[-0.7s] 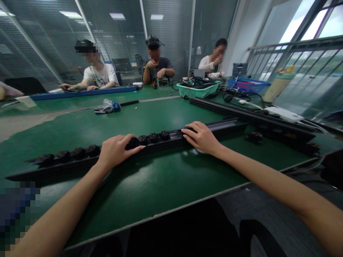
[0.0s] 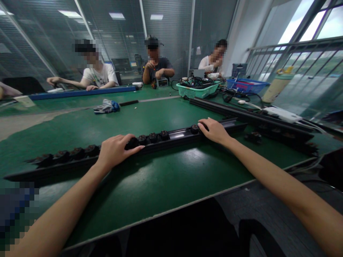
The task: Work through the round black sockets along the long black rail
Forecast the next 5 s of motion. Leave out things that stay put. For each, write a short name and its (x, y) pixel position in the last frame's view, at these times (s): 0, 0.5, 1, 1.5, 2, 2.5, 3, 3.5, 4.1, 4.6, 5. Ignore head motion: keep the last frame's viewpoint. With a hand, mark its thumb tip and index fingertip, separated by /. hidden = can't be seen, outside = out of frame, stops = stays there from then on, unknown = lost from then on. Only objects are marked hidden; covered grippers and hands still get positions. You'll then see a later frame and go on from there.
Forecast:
round black socket: (204, 126) (205, 126) (207, 126) (207, 125) (209, 125) (211, 123) (212, 123) (213, 123) (215, 123) (217, 122) (218, 122)
right hand: (199, 124)/(197, 124) (200, 125)/(199, 127) (200, 126)/(203, 126) (201, 126)/(202, 126) (203, 126)/(203, 125) (204, 126)/(205, 124) (207, 126)/(207, 125) (207, 125)/(208, 125) (209, 125)/(208, 125) (210, 124)/(212, 123) (212, 124)/(213, 123)

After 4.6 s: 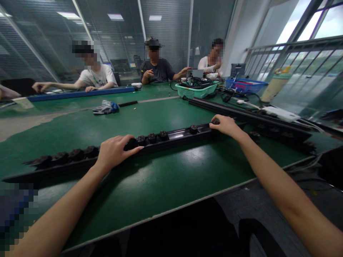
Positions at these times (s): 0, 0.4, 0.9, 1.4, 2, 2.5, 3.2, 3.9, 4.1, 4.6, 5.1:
round black socket: (216, 122) (217, 122) (217, 122) (217, 122) (217, 122) (217, 122) (220, 121) (224, 120) (224, 120) (228, 119) (230, 118)
right hand: (209, 125)/(211, 123) (210, 124)/(212, 123) (211, 124)/(213, 123) (210, 124)/(214, 121) (211, 123)/(214, 122) (211, 124)/(215, 122) (213, 123)/(217, 121) (218, 122)/(224, 121) (219, 122)/(225, 121) (223, 121)/(229, 120) (225, 121)/(230, 120)

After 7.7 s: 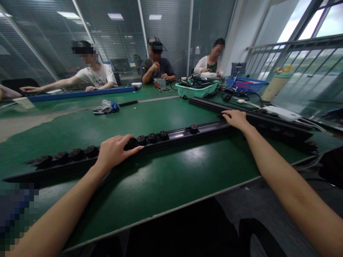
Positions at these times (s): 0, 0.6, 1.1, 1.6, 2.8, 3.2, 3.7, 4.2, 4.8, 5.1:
round black socket: (193, 128) (193, 128) (194, 129) (196, 129) (199, 128) (199, 127) (200, 126) stops
right hand: (223, 115)/(221, 114) (201, 119)/(196, 118) (190, 130)/(184, 129) (190, 130)/(186, 130) (194, 128)/(190, 129) (195, 128)/(193, 126) (195, 128)/(196, 127) stops

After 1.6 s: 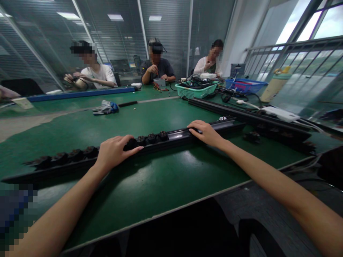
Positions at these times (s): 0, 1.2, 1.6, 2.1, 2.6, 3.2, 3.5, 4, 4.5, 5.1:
round black socket: (195, 130) (198, 129) (198, 127) (200, 126) (199, 126) (200, 126) (202, 126) stops
right hand: (189, 130)/(185, 131) (194, 129)/(189, 129) (194, 129)/(192, 126) (194, 129)/(195, 128) (193, 129)/(196, 128) (195, 128)/(197, 127) (196, 128)/(197, 127) (196, 127)/(198, 127) stops

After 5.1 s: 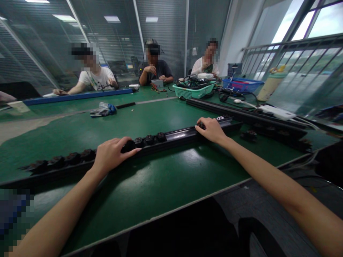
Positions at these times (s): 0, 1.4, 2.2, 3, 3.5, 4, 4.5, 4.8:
round black socket: (201, 126) (205, 124) (205, 124) (206, 124) (206, 124) stops
right hand: (196, 126)/(197, 127) (199, 125)/(200, 126) (200, 125)/(201, 126) (200, 125)/(202, 126) (201, 125)/(203, 125) (203, 124)/(205, 125) stops

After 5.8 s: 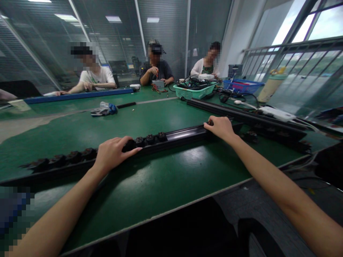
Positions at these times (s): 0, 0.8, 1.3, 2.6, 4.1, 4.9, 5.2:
round black socket: (210, 123) (215, 121) (217, 121) (220, 122) (221, 121) stops
left hand: (140, 148)/(131, 141) (140, 148)/(131, 142) (140, 148)/(132, 142) (134, 140)/(131, 144) stops
right hand: (205, 123)/(209, 125) (211, 122)/(215, 124) (213, 122)/(218, 122) (213, 122)/(217, 123) (214, 123)/(218, 124) stops

